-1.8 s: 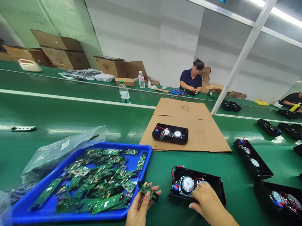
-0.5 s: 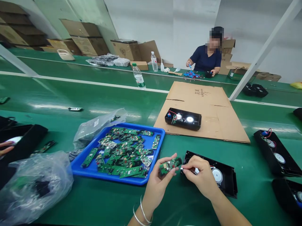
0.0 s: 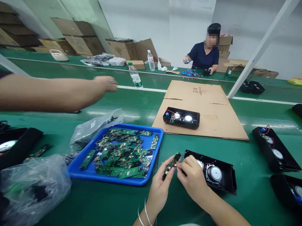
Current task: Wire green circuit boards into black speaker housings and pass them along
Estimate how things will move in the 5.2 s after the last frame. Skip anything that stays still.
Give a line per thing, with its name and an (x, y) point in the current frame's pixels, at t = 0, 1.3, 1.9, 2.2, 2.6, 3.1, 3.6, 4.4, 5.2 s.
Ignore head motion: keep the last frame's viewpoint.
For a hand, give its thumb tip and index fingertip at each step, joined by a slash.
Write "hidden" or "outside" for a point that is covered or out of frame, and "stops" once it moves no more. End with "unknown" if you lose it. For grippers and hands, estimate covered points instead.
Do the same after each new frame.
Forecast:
green circuit board: (171, 166) (172, 167) (186, 184) (195, 177) (199, 173) (201, 172) (199, 172) (197, 172) (197, 167)
left hand: (173, 167)/(174, 157) (173, 169)/(170, 160) (193, 189)/(186, 177) (201, 182)/(195, 172) (204, 177)/(200, 168) (205, 177)/(205, 169) (203, 174)/(204, 168) (202, 174)/(200, 167) (200, 172)/(199, 162)
right hand: (179, 165)/(175, 171) (189, 165)/(184, 159) (204, 173)/(199, 177) (220, 179)/(216, 183) (209, 177)/(205, 182) (208, 175)/(205, 183) (206, 173)/(202, 177) (206, 162)/(203, 160) (206, 169)/(204, 174)

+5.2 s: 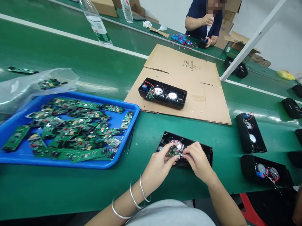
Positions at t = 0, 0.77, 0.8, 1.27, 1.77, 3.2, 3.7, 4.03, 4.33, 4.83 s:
black speaker housing: (185, 149) (185, 149) (185, 149) (185, 149) (185, 149) (279, 130) (273, 133) (269, 135) (265, 136) (265, 136)
left hand: (178, 157)/(179, 146) (179, 158)/(181, 149) (179, 158)/(181, 149) (179, 159)/(183, 152) (179, 157)/(183, 152) unknown
right hand: (184, 154)/(182, 158) (183, 157)/(181, 161) (183, 157)/(181, 161) (184, 157)/(182, 160) (185, 154)/(182, 157) (282, 136)/(301, 137) unknown

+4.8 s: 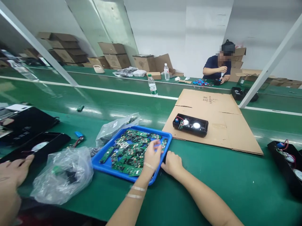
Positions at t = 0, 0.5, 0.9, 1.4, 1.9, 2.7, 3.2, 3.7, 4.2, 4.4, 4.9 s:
black speaker housing: (191, 125) (195, 143) (199, 160) (200, 172) stops
green circuit board: (181, 124) (182, 144) (183, 166) (183, 187) (186, 173) (187, 174) (187, 174) (187, 174) (187, 174) (187, 173) (188, 169)
black tweezers: hidden (186, 164) (224, 208) (229, 199) (214, 193) (214, 187) (213, 188) (212, 190) (212, 192) (212, 190) (196, 207)
right hand: (163, 162)/(168, 157) (191, 173)/(189, 174) (225, 211)/(222, 203) (218, 200)/(218, 199) (203, 189)/(198, 176) (202, 182)/(196, 176) (201, 182)/(195, 177) (201, 183)/(195, 179) (201, 184)/(194, 180) (202, 183)/(195, 177) (205, 224)/(195, 218)

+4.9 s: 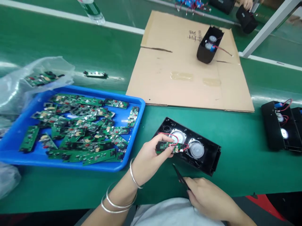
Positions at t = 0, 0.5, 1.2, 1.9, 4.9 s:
black speaker housing: (187, 146) (187, 146) (187, 146) (187, 146) (279, 174)
green circuit board: (170, 148) (167, 149) (170, 148) (173, 149) (288, 199)
black tweezers: (181, 179) (142, 143) (140, 145) stops
left hand: (175, 144)/(174, 143) (171, 150)/(172, 145) (175, 151)/(176, 144) (177, 150)/(180, 145) unknown
right hand: (190, 192)/(180, 187) (130, 174)/(129, 169) (187, 148)/(181, 151) (184, 149)/(181, 154) outside/(290, 172)

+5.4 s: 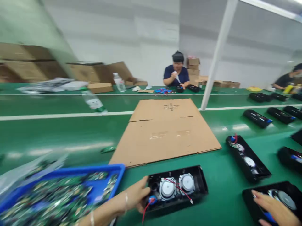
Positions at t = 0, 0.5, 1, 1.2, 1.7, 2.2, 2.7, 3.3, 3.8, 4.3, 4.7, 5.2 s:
black speaker housing: (258, 206) (244, 207) stops
black speaker housing: (176, 188) (174, 198) stops
green circuit board: (108, 149) (99, 153) (90, 161) outside outside outside outside outside outside outside outside outside
left hand: (152, 192)/(156, 186) (116, 147)/(117, 143) (107, 162)/(108, 156) outside/(120, 207) outside outside outside outside outside outside outside outside

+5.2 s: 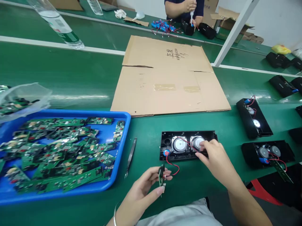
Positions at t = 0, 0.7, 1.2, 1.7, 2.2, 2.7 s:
green circuit board: (161, 178) (178, 150) (179, 148) (179, 149) (180, 152) (180, 154)
left hand: (163, 183)/(166, 171) (180, 153)/(179, 145) (180, 151)/(183, 143) (182, 152)/(187, 144) (182, 153)/(188, 147) (183, 157)/(183, 149)
right hand: (198, 150)/(197, 150) (193, 145)/(191, 145) (188, 147)/(187, 154) (187, 148)/(186, 153) (184, 150)/(185, 150) (182, 137)/(177, 136)

